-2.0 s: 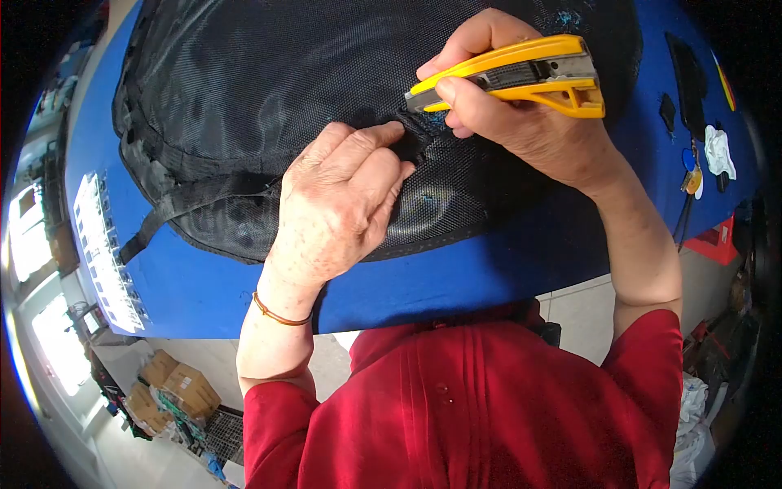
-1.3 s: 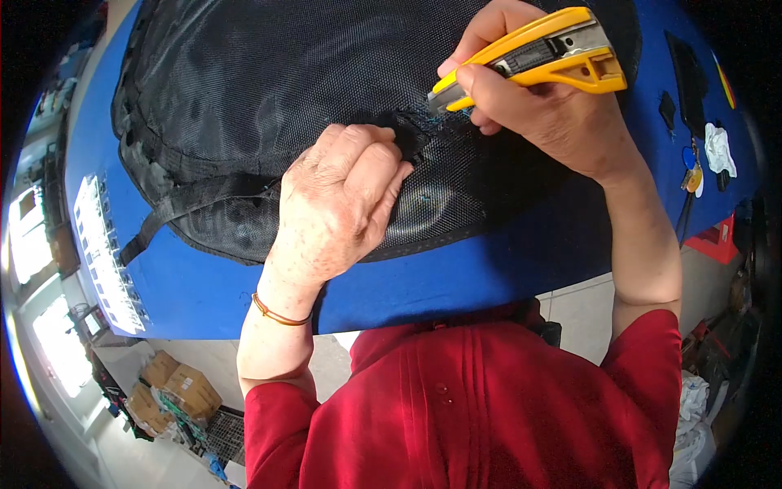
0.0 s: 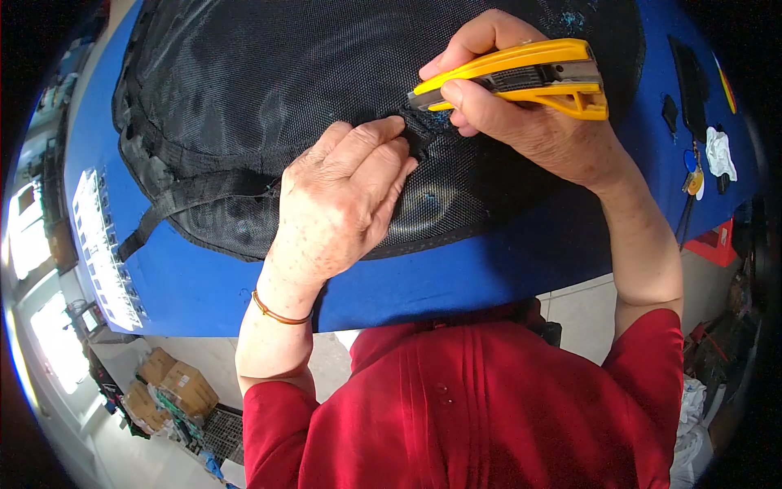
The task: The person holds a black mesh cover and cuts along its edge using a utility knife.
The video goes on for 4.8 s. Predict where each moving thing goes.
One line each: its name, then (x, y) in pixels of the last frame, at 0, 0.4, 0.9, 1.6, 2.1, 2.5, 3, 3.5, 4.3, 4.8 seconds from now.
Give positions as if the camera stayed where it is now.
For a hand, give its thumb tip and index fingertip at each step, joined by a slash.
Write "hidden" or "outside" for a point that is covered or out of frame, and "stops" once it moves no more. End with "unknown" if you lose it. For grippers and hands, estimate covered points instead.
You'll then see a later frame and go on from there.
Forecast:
yellow utility knife: (516, 78) (523, 81) (533, 78) (535, 75) (543, 59) (526, 71) (536, 63) (519, 75) (531, 83) (538, 77)
right hand: (452, 93)/(450, 70) (459, 103)/(459, 79) (467, 105)/(468, 81) (490, 124)/(498, 103) (463, 66)/(468, 50) (483, 111)/(485, 88) (487, 100)/(493, 75) (470, 116)/(478, 86) (464, 108)/(470, 85) (490, 123)/(499, 102)

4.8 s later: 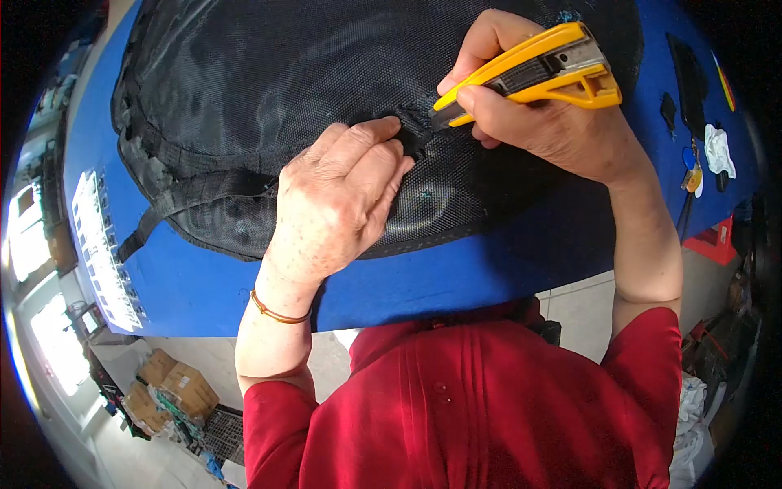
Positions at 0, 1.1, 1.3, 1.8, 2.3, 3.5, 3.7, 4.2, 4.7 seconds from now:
yellow utility knife: (530, 73) (548, 3) (552, 3) (549, 0) outside (553, 2) (552, 3) (550, 1) outside
left hand: (403, 160)/(395, 152) (410, 159)/(399, 144) (414, 160)/(419, 129) (418, 160)/(417, 133) (414, 159)/(412, 137) (412, 167)/(407, 142) stops
right hand: (482, 121)/(490, 99) outside outside outside outside outside stops

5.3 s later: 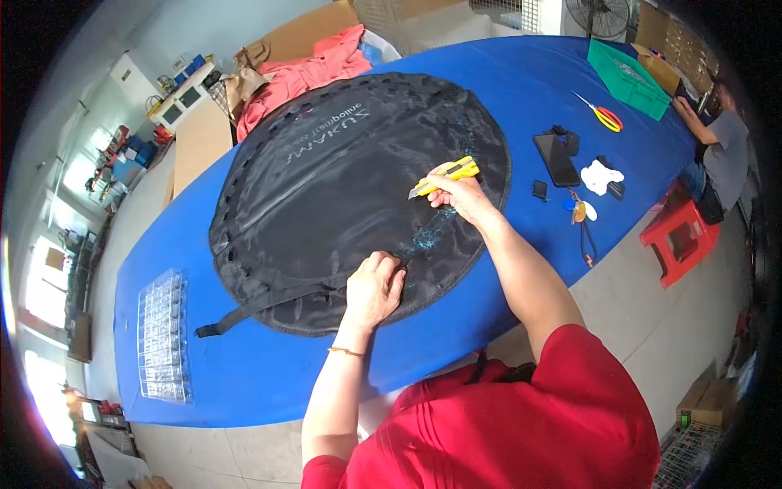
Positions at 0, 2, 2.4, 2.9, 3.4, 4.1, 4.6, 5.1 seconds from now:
yellow utility knife: (444, 177) (425, 180) (433, 188) (427, 197) (428, 191) (427, 196) stops
left hand: (403, 272)/(399, 264) (402, 267)/(408, 251) stops
right hand: (430, 174)/(428, 176) (431, 203)/(424, 192) (409, 208)/(411, 209) (406, 220)/(409, 219) (405, 209)/(407, 209) (406, 211)/(410, 212) (407, 217)/(412, 217) (409, 219)/(414, 218)

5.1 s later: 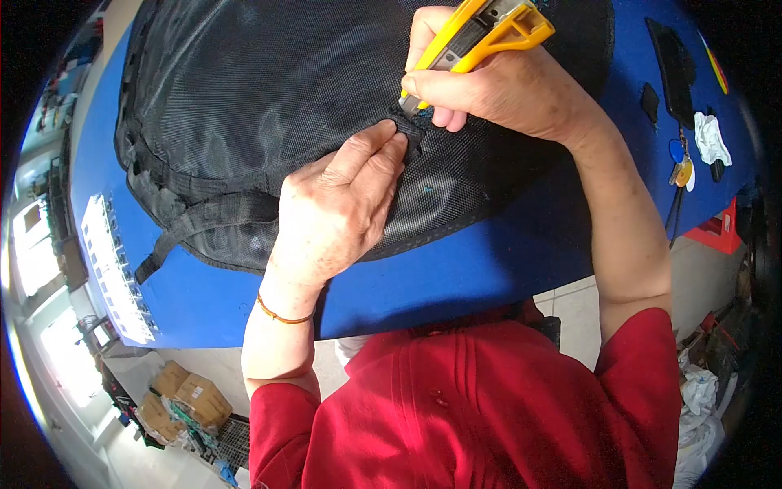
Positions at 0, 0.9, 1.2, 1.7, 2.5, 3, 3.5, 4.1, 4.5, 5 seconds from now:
yellow utility knife: (472, 42) (480, 48) (481, 48) (484, 48) (483, 41) (478, 39) (473, 46) (474, 49) (478, 50) (485, 51)
right hand: (416, 78)/(428, 78) (420, 84)/(438, 79) (422, 84)/(438, 77) (426, 85)/(442, 78) (423, 73)/(434, 76) (421, 81)/(408, 80) (412, 75)/(404, 70) (413, 88)/(414, 82) (423, 100)/(429, 92) (417, 96)/(432, 92)

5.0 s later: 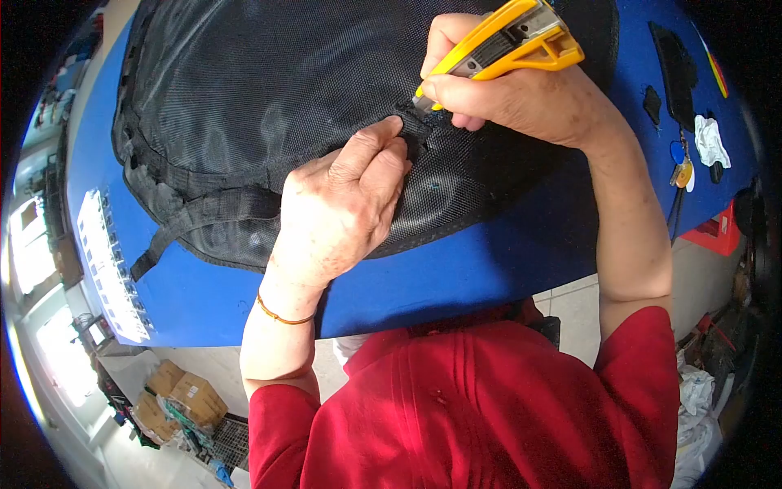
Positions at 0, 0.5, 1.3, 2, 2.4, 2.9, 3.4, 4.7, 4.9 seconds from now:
right hand: (427, 90)/(441, 86) (437, 93)/(452, 88) (426, 78)/(442, 77) (421, 83)/(433, 76) (416, 85)/(430, 77) (424, 93)/(438, 91) (428, 100)/(444, 96) (414, 79)/(431, 74) (419, 81)/(435, 75)

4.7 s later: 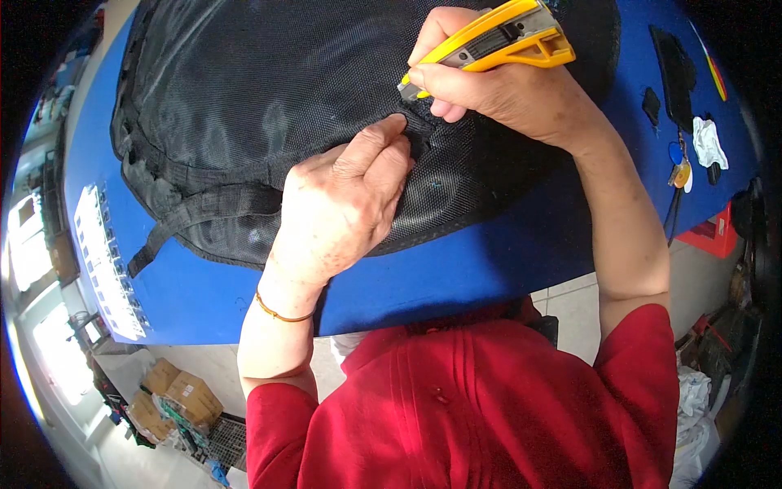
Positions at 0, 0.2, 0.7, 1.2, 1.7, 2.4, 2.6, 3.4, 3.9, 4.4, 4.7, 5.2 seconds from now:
yellow utility knife: (487, 45) (488, 44) (496, 47) (504, 44) (493, 19) (492, 16) (492, 18) (492, 16) (491, 36) (485, 39) (490, 39) (495, 45)
right hand: (419, 75)/(435, 70) (423, 77)/(439, 71) (430, 86)/(448, 80) (437, 80)/(456, 80) (435, 19)/(428, 31) (442, 26)/(432, 35) (441, 29)/(434, 37) (439, 21)/(432, 30) (427, 63)/(441, 71) (413, 61)/(429, 66) (427, 69)/(430, 70) (426, 84)/(436, 85)

